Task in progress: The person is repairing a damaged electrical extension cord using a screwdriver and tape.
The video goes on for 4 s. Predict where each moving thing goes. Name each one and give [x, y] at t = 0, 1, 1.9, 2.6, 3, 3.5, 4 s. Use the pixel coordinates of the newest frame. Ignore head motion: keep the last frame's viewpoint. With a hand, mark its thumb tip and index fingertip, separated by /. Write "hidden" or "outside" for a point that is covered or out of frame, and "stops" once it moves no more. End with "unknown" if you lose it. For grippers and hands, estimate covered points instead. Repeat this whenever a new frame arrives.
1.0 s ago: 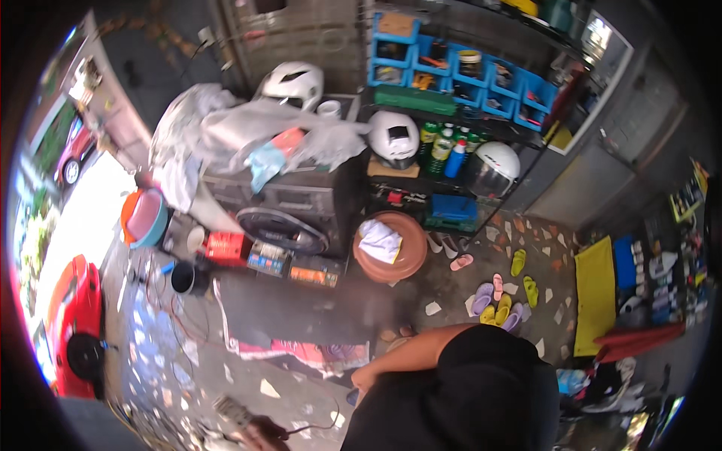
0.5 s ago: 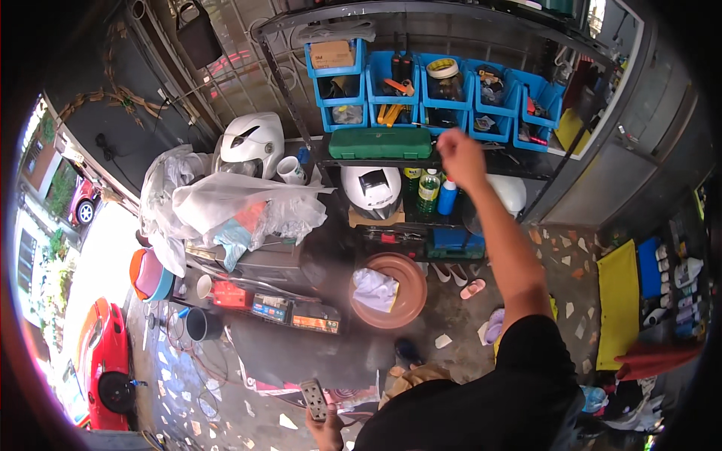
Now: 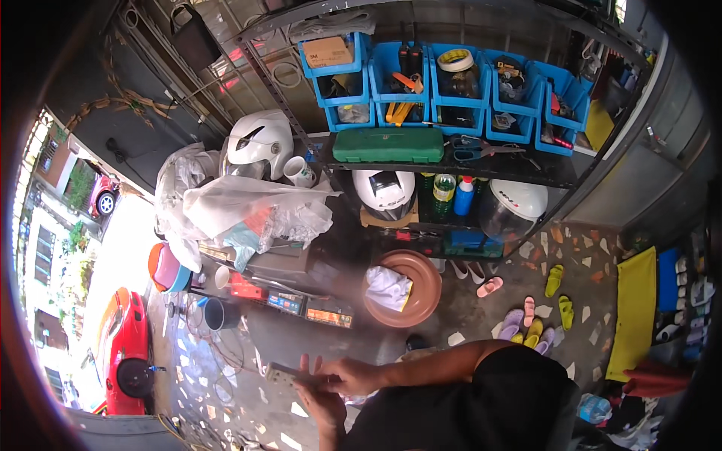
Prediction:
beige extension cord power strip: [287, 379] [319, 390] [362, 329] [317, 346] [337, 370] [323, 417] [352, 394]
roll of masking tape: [455, 60] [455, 60] [455, 60] [403, 244] [371, 339] [339, 400] hidden
left hand: [294, 383]/[302, 360] [312, 403]/[352, 402] [390, 345]/[384, 331] [355, 342]/[350, 340] [380, 364]/[363, 359] [356, 404]/[346, 403] [382, 392]/[364, 386]
right hand: [324, 392]/[313, 380] [358, 406]/[364, 409] [414, 197]/[409, 197] [435, 219]/[420, 225] [382, 319]/[370, 330] [364, 406]/[339, 400] [390, 396]/[360, 390]

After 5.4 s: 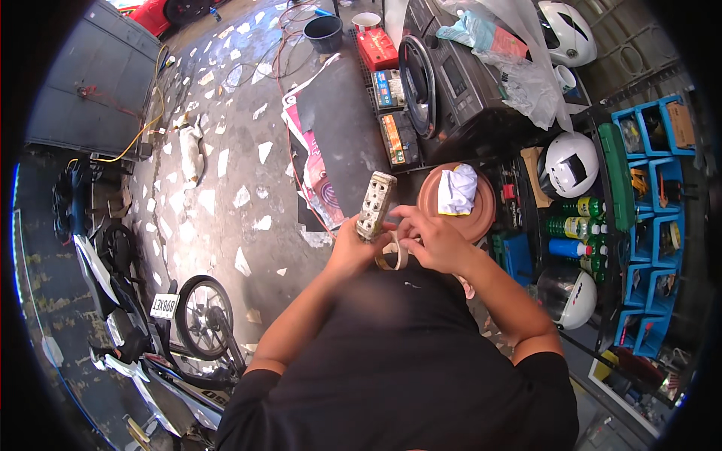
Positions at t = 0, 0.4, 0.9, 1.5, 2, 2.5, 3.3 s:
beige extension cord power strip: [376, 205] [378, 207] [358, 199] [362, 200] [340, 190] [389, 217] hidden
roll of masking tape: [391, 251] [388, 258] [387, 244] [387, 246] [408, 225] [436, 223] hidden
left hand: [389, 234]/[388, 221] [391, 238]/[389, 226] [381, 228]/[382, 221] [383, 231]/[386, 222] [350, 211]/[345, 184] [371, 234]/[382, 205] [389, 221]/[388, 207]
right hand: [406, 240]/[395, 212] [400, 248]/[388, 235] [391, 252]/[387, 228] [398, 241]/[400, 238] [423, 218]/[418, 213] [426, 221]/[409, 211] [387, 207]/[371, 188]

